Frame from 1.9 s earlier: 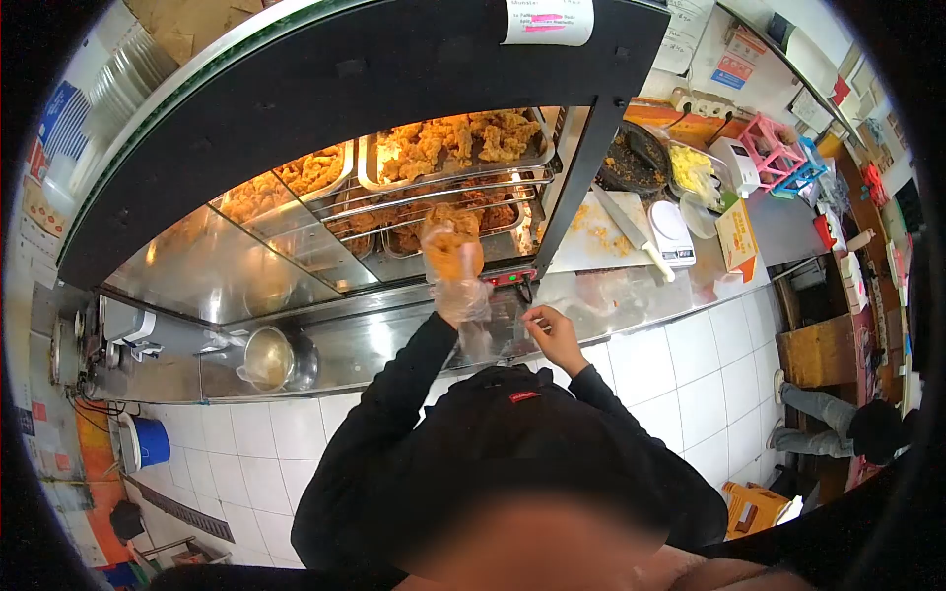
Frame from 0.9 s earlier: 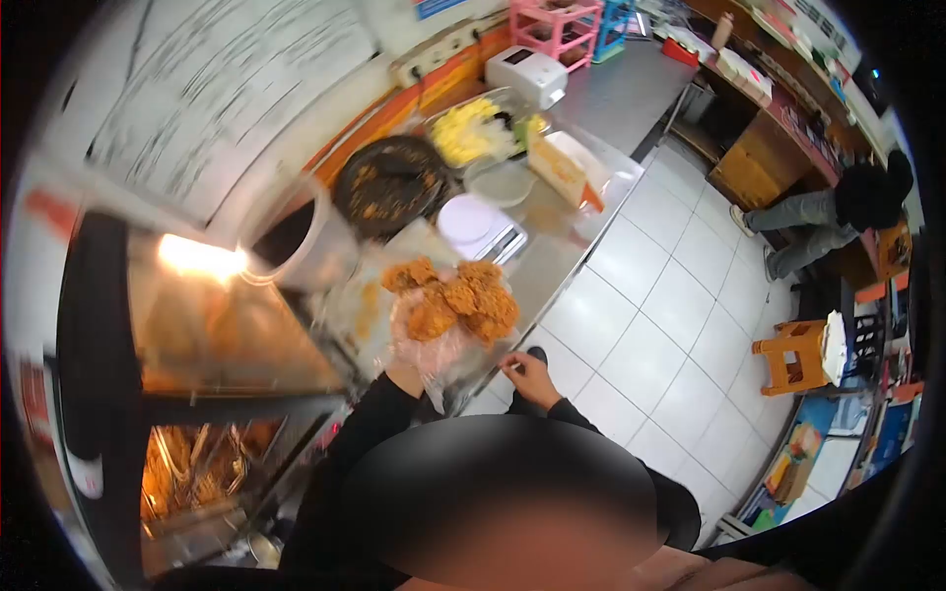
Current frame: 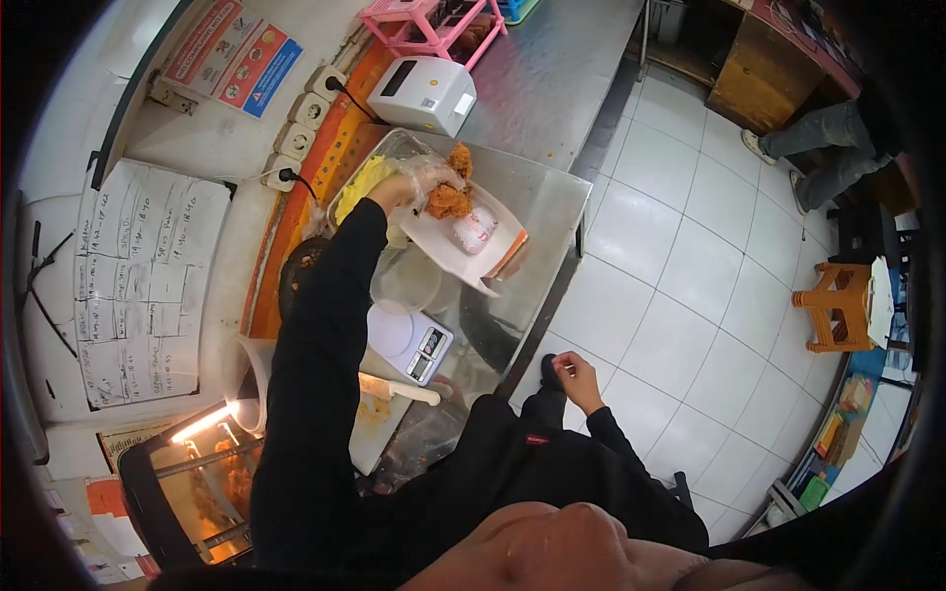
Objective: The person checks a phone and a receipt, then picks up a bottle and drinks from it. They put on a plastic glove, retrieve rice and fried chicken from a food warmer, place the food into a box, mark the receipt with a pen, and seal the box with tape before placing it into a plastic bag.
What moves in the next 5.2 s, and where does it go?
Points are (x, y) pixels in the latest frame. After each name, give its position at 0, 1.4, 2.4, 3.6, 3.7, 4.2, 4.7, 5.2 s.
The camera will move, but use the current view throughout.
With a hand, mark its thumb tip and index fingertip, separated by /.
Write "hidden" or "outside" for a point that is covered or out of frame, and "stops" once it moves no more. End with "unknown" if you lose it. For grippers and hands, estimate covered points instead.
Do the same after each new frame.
fried chicken pieces: (449, 192) hidden hidden hidden hidden (462, 241) (462, 241) (473, 227)
paper receipt with pink highlights: outside outside outside outside outside outside (606, 68) outside
left hand: (446, 197)/(458, 191) (362, 543)/(337, 519) (272, 584)/outside outside/(285, 579) (310, 588)/(298, 573) (533, 455)/(547, 449) (533, 279)/(524, 280) (498, 270)/(504, 272)
right hand: (558, 365)/(556, 362) (337, 434)/(336, 435) (317, 433)/(313, 424) outside outside outside (659, 128)/(654, 35) (714, 12)/outside

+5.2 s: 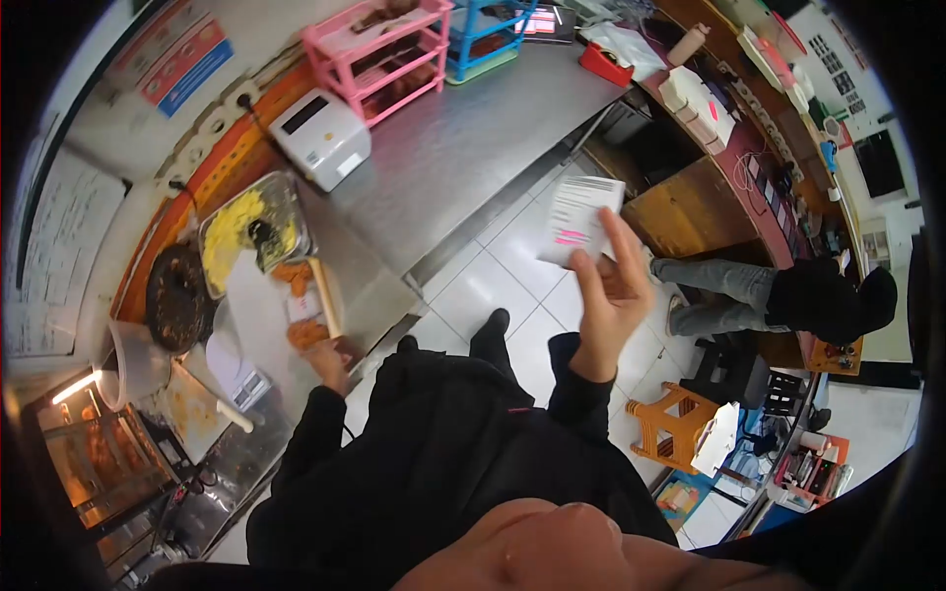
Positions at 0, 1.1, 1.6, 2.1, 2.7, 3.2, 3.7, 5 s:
fried chicken pieces: (301, 307) (308, 298) (322, 285) (439, 176) (512, 93) stops
white and yellow takeaway box: (300, 306) (308, 298) (324, 286) (434, 175) (511, 86) stops
paper receipt with pink highlights: (581, 222) (547, 117) (641, 130) (602, 68) (592, 23) (590, 32) (575, 29) (585, 34)
left hand: (319, 340)/(325, 340) (337, 324)/(334, 329) (338, 335)/(322, 331) (422, 228)/(404, 217) (383, 112)/(373, 112) (376, 104)/(360, 102) (394, 98)/(384, 96) (474, 80)/(474, 82)
right hand: (574, 257)/(604, 214) (558, 147)/(561, 102) (641, 148)/(646, 119) (606, 86)/(606, 61) (598, 38)/(598, 20) (597, 46)/(595, 31) (583, 42)/(579, 26) (591, 47)/(588, 31)

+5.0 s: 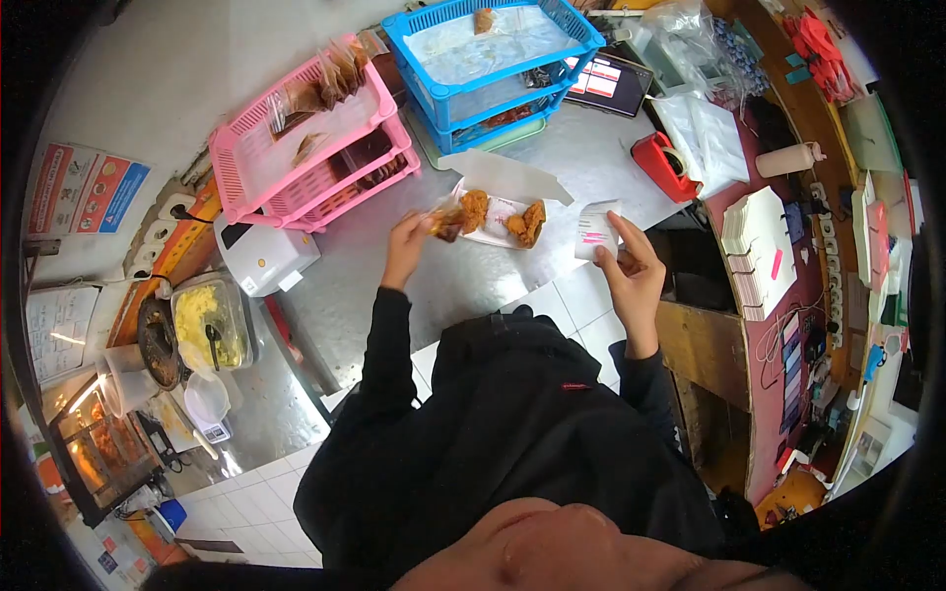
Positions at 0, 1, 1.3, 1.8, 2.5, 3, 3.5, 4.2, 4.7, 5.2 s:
paper receipt with pink highlights: (597, 230) (605, 167) (593, 169) (637, 160) (648, 159) (644, 163) (642, 166) (640, 171) (639, 170) (633, 170)
sauce packet: (443, 223) (509, 227) (531, 226) stops
black pen: hidden hidden hidden (658, 138) (758, 128) (792, 171) (786, 173) (767, 192) (763, 200) (692, 130)
left hand: (429, 221)/(432, 218) (525, 229)/(514, 215) (661, 142)/(645, 120) (715, 121)/(715, 96) (730, 122)/(728, 98) (728, 129)/(727, 100) (724, 137)/(724, 104) (720, 142)/(719, 107) (717, 141)/(717, 106) (707, 144)/(710, 105)
right hand: (602, 250)/(613, 215) (656, 179)/(654, 142) (673, 187)/(667, 146) (663, 146)/(657, 129) (756, 113)/(745, 115) (789, 173)/(768, 165) (766, 170)/(761, 162) (741, 196)/(742, 188) (738, 205)/(741, 198) (681, 128)/(680, 130)

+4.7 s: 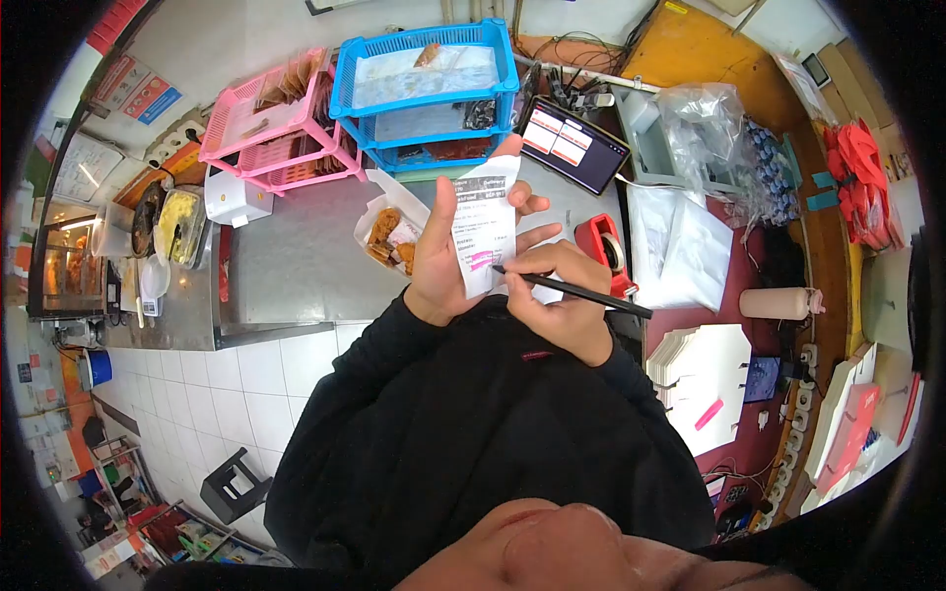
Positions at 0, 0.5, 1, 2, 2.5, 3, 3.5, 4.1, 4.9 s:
fried chicken pieces: (392, 235) (392, 235) (392, 235) (371, 240) (418, 262) (407, 260) (412, 271) (419, 281) hidden
white and yellow takeaway box: (390, 228) (390, 228) (390, 228) (378, 232) (420, 252) (410, 254) (435, 267) (423, 265) (414, 266)
paper receipt with pink highlights: (485, 226) (479, 223) (473, 220) (509, 203) stops
sauce packet: (380, 251) (380, 251) (380, 251) (361, 252) (412, 277) (410, 272) hidden hidden hidden
black pen: (573, 290) (633, 218) hidden hidden hidden hidden hidden hidden hidden
left hand: (430, 174)/(510, 142) (410, 177)/(489, 139) (403, 170)/(481, 138) (353, 219)/(358, 218) (425, 292)/(395, 231) (403, 243)/(375, 215) (422, 267)/(411, 254) (400, 254)/(409, 263) (417, 289)/(428, 254)
right hand: (515, 281)/(517, 271) (616, 211)/(618, 214) (562, 219)/(559, 219) (428, 226)/(433, 206) (477, 228)/(485, 218) (464, 250)/(474, 247) (463, 272)/(484, 248) (464, 253)/(468, 263) (441, 297)/(429, 245)

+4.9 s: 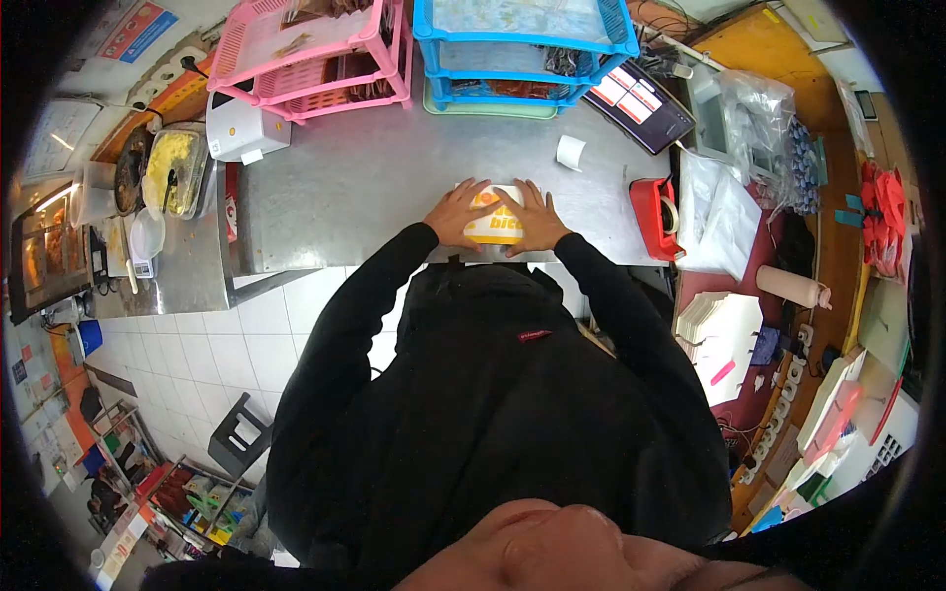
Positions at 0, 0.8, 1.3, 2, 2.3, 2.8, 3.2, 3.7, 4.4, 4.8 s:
white and yellow takeaway box: (495, 216) (497, 212) (511, 209) (563, 204) (593, 184) (583, 192) (547, 188) (542, 208) stops
paper receipt with pink highlights: (569, 151) (569, 151) (569, 151) (569, 151) (569, 151) (569, 151) (569, 151) (553, 191) (540, 196) (541, 199)
strip of clear tape: hidden hidden hidden (673, 261) (622, 230) (591, 198) hidden hidden hidden hidden
left hand: (483, 235)/(498, 199) (486, 242)/(501, 203) (500, 243)/(511, 180) (555, 231)/(551, 167) (586, 220)/(579, 152) (584, 201)/(548, 155) (549, 202)/(538, 162) (533, 208)/(517, 166) (552, 224)/(550, 202) (549, 219)/(544, 186)
right hand: (509, 245)/(501, 189) (511, 239)/(503, 201) (635, 219)/(632, 212) (676, 270)/(681, 273) (630, 232)/(627, 241) (595, 198)/(612, 217) (581, 167)/(588, 177) (573, 189)/(555, 157) (686, 231)/(681, 230) (686, 257)/(687, 264)

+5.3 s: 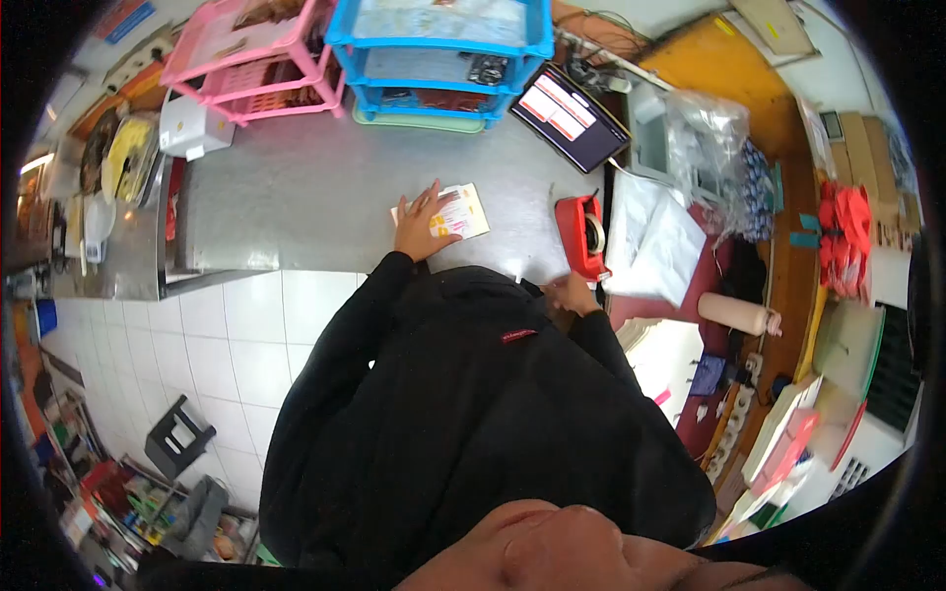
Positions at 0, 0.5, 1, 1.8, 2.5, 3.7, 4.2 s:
white and yellow takeaway box: (445, 217) (443, 217) (454, 203) (458, 203) stops
paper receipt with pink highlights: (452, 213) (453, 211) (466, 202) (475, 203) hidden hidden (466, 205)
strip of clear tape: (550, 291) (462, 212) hidden hidden hidden hidden hidden
clear plastic bag: hidden hidden (679, 250) (687, 251) (667, 280) (613, 344) (576, 423)
left hand: (459, 237)/(445, 187) (461, 240)/(436, 181) (462, 229)/(468, 175) (454, 191)/(448, 161) (617, 210)/(626, 227) (517, 263)/(519, 253) (518, 363)/(513, 369)
right hand: (545, 283)/(548, 286) (462, 219)/(484, 204) (646, 230)/(649, 220) (709, 246)/(702, 240) (683, 289)/(675, 281) (672, 352)/(669, 340) (622, 440)/(620, 430)

